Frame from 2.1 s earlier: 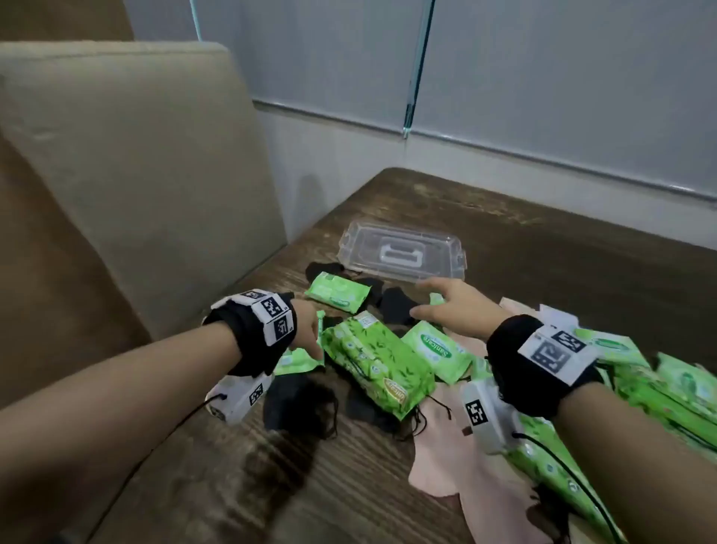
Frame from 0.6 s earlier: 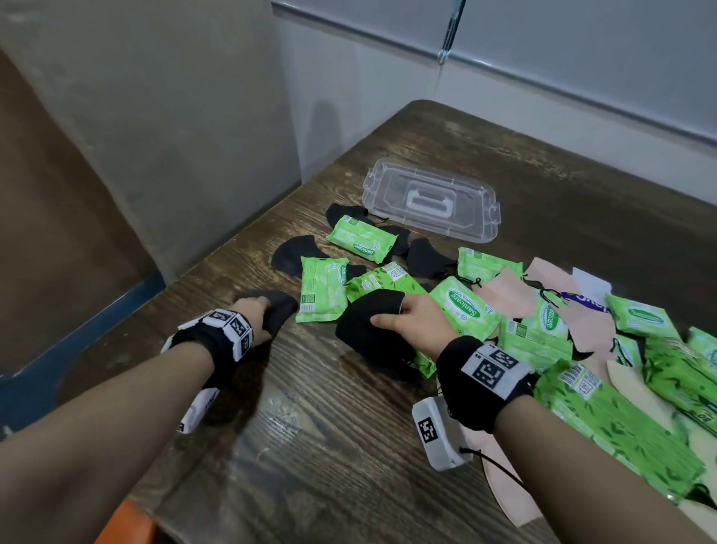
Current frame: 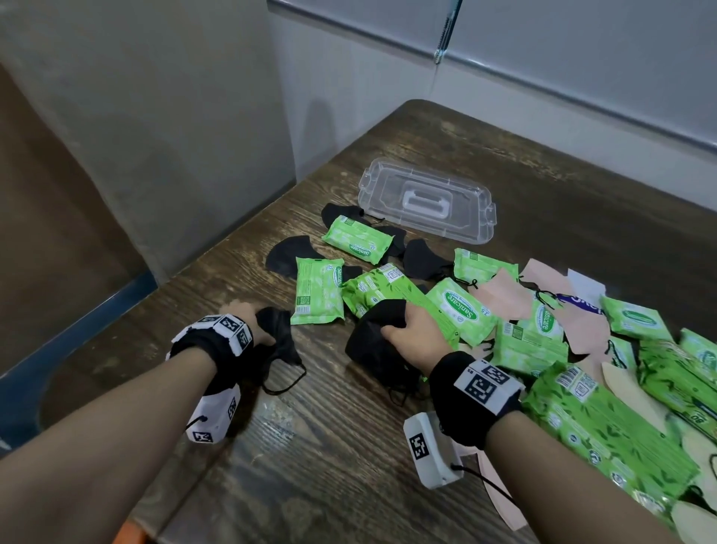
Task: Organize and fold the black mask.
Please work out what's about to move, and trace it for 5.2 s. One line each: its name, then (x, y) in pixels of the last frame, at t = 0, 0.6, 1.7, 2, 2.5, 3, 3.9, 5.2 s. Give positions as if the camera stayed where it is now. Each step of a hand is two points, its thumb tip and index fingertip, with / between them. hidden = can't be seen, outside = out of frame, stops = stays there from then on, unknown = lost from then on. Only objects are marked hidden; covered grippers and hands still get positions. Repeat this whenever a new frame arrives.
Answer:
stack of black masks: (378, 341) (406, 308) (392, 302) (386, 300) (383, 302) (399, 304) (426, 324) (468, 350)
black mask: (272, 340) (353, 300) hidden hidden hidden hidden hidden hidden
left hand: (276, 340)/(257, 314) (375, 296)/(373, 290) (368, 253)/(363, 275) (290, 261)/(282, 254) (285, 269)/(269, 273) (285, 254)/(278, 262) (418, 294)/(399, 303) (380, 352)/(374, 348)
right hand: (386, 328)/(375, 315) (391, 292)/(382, 291) (412, 271)/(399, 275) (408, 271)/(396, 272) (397, 271)/(394, 290) (421, 288)/(409, 283) (451, 292)/(436, 315) (475, 339)/(477, 337)

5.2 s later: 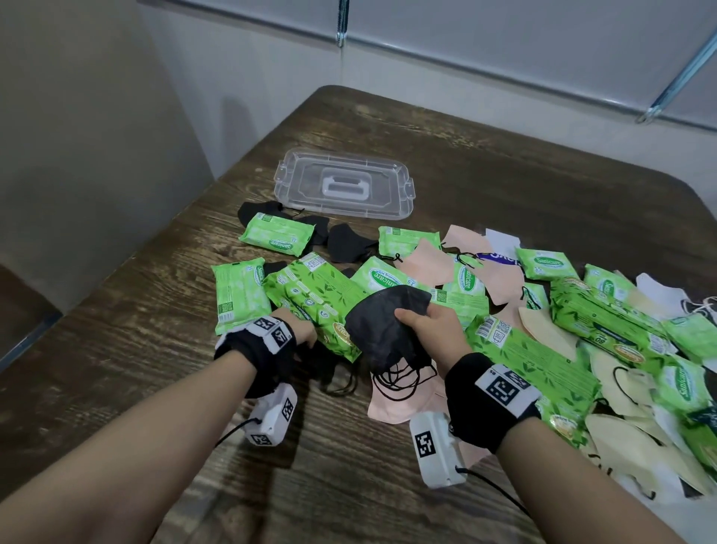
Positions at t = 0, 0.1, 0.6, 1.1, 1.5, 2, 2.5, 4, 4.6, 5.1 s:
stack of black masks: (387, 324) (391, 329) (393, 327) (395, 323) (401, 326) (398, 322) (395, 326) (387, 284) (403, 310) (421, 289)
black mask: (320, 361) (312, 357) (316, 334) (383, 301) hidden hidden hidden hidden hidden hidden
left hand: (312, 345)/(304, 343) (307, 338)/(304, 332) (325, 342)/(357, 314) (374, 291)/(355, 280) (407, 299)/(398, 302) (401, 287)/(389, 278) (409, 315)/(409, 293) (391, 270)/(389, 260) (423, 271)/(419, 271) (388, 320)/(398, 270)
right hand: (393, 313)/(394, 310) (398, 315)/(399, 309) (397, 311)/(399, 311) (410, 314)/(403, 304) (416, 306)/(411, 315) (428, 280)/(401, 287) (410, 308)/(396, 290) (452, 283)/(472, 285) (408, 285)/(400, 287) (420, 284)/(418, 274)

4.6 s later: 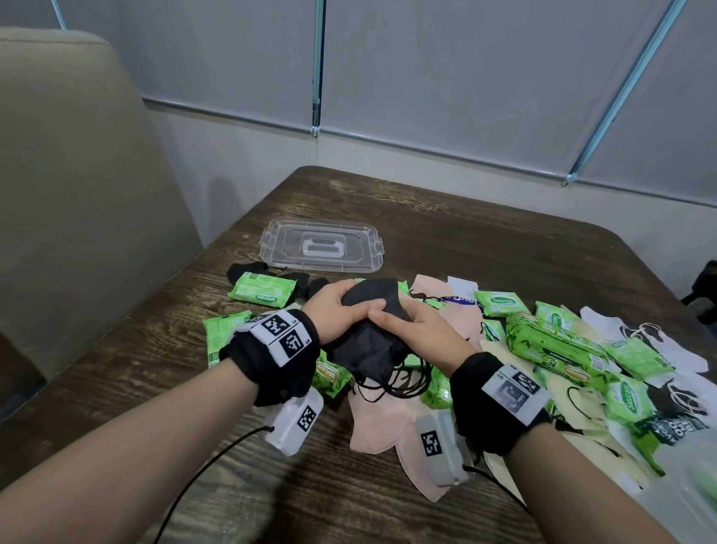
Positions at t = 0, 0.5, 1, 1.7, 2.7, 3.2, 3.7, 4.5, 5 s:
stack of black masks: (370, 333) (385, 317) (411, 340) (396, 327) (392, 328) (387, 325) (377, 332) (389, 326) (382, 327)
black mask: (326, 289) (326, 289) (326, 289) (326, 289) (327, 300) (326, 266) (374, 312) hidden hidden
large green wipes pack: (322, 366) (322, 366) (322, 366) (329, 345) (322, 357) (322, 357) (322, 357) (318, 347) (355, 391)
left hand: (383, 300)/(379, 300) (359, 345)/(366, 303) (355, 389)/(357, 380) (333, 310)/(333, 301) (313, 311)/(289, 299) (321, 275)/(315, 271) (385, 307)/(394, 291) (310, 325)/(268, 307) (327, 329)/(322, 336)
right hand: (371, 311)/(366, 315) (383, 312)/(381, 305) (415, 338)/(416, 326) (402, 319)/(401, 314) (399, 317)/(397, 313) (394, 315)/(392, 309) (383, 324)/(379, 322) (395, 321)/(393, 310) (387, 323)/(386, 316)

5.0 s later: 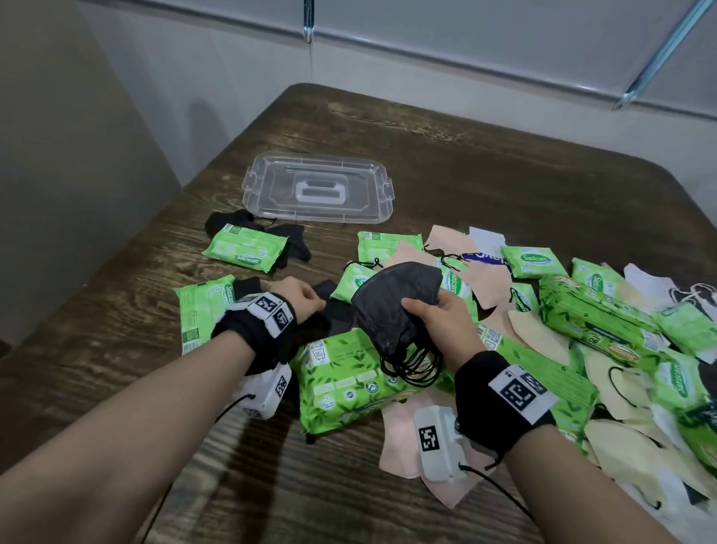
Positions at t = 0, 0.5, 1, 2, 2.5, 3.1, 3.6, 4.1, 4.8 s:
stack of black masks: (394, 307) (405, 314) (391, 323) (429, 328) (444, 341) (445, 318) (430, 293) (387, 286) (343, 277)
black mask: (328, 312) (318, 305) (377, 267) hidden hidden hidden hidden hidden hidden
black mask: (248, 288) (248, 288) hidden hidden hidden hidden hidden hidden (259, 308)
small light green wipes pack: (205, 312) (205, 312) (205, 312) (205, 312) (205, 312) (205, 312) (205, 312) (214, 322) (226, 336)
left hand: (326, 302)/(320, 310) (310, 303)/(295, 305) (365, 280)/(361, 266) (402, 267)/(401, 251) (418, 338)/(422, 285) (457, 253)/(439, 260) (445, 218)/(425, 226) (380, 286)/(383, 263) (250, 293)/(247, 285)
right hand: (401, 302)/(399, 293) (411, 305)/(412, 297) (403, 302)/(400, 294) (433, 311)/(427, 292) (452, 317)/(440, 307) (470, 264)/(454, 254) (465, 234)/(426, 244) (392, 271)/(390, 257) (345, 267)/(350, 262)

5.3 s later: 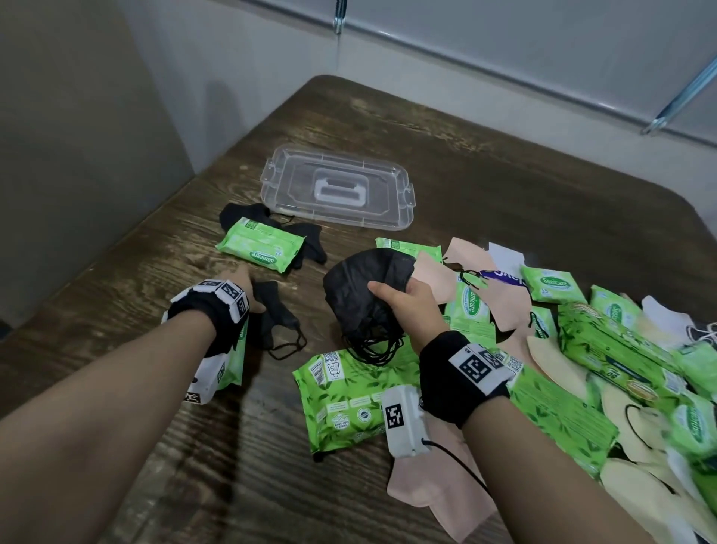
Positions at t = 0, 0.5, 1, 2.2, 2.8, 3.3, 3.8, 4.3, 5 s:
stack of black masks: (363, 294) (376, 300) (401, 299) (490, 322) (456, 285) (448, 297) (433, 340) (466, 305) (401, 311)
black mask: (272, 314) (298, 287) hidden hidden hidden hidden hidden hidden hidden
left hand: (267, 309)/(244, 290) (300, 291)/(295, 281) (424, 257)/(425, 249) (475, 380)/(481, 289) (436, 275)/(448, 253) (453, 292)/(444, 257) (469, 344)/(478, 288) (429, 317)/(447, 232) (400, 300)/(416, 271)
right hand: (367, 284)/(369, 278) (381, 298)/(383, 284) (419, 290)/(413, 269) (503, 290)/(477, 280) (515, 320)/(531, 331) (543, 327)/(572, 323) (446, 288)/(441, 290) (483, 269)/(478, 255) (431, 329)/(429, 319)

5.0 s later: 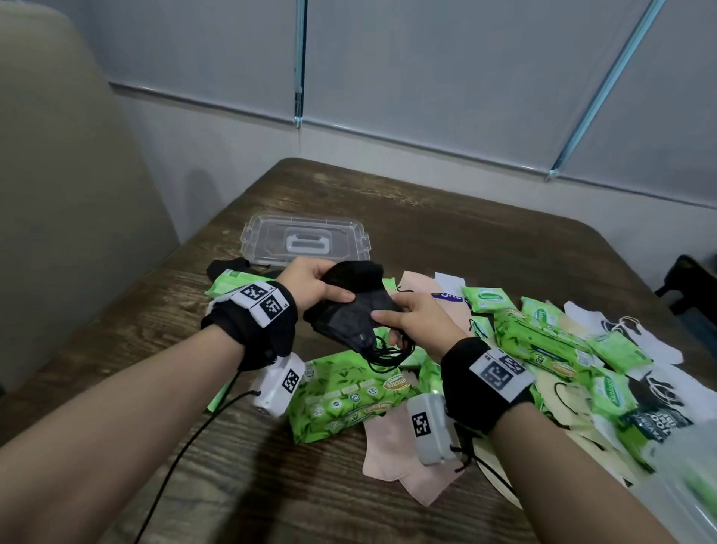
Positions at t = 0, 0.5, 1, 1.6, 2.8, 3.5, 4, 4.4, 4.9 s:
stack of black masks: (351, 307) (341, 319) (342, 305) (341, 304) (350, 287) (321, 283) (313, 289) (327, 298) (368, 302)
black mask: hidden (282, 270) (288, 281) (284, 309) (344, 270) hidden hidden hidden hidden
black mask: (226, 267) (226, 267) (226, 267) (226, 267) (226, 267) (226, 267) (249, 280) (270, 272) (307, 258)
small light green wipes pack: (233, 284) (233, 284) (233, 284) (232, 283) (251, 267) stops
left hand: (349, 300)/(357, 277) (341, 314)/(346, 300) (287, 275)/(283, 275) (292, 305)/(283, 295) (365, 270)/(356, 260) (262, 269)/(251, 265) (227, 277)/(225, 285) unknown
right hand: (373, 317)/(372, 311) (340, 309)/(343, 292) (348, 297)/(348, 292) (343, 294)/(346, 293) (357, 275)/(353, 263) (334, 281)/(328, 274) (326, 287)/(321, 281) (336, 293)/(333, 293) (380, 301)/(375, 292)

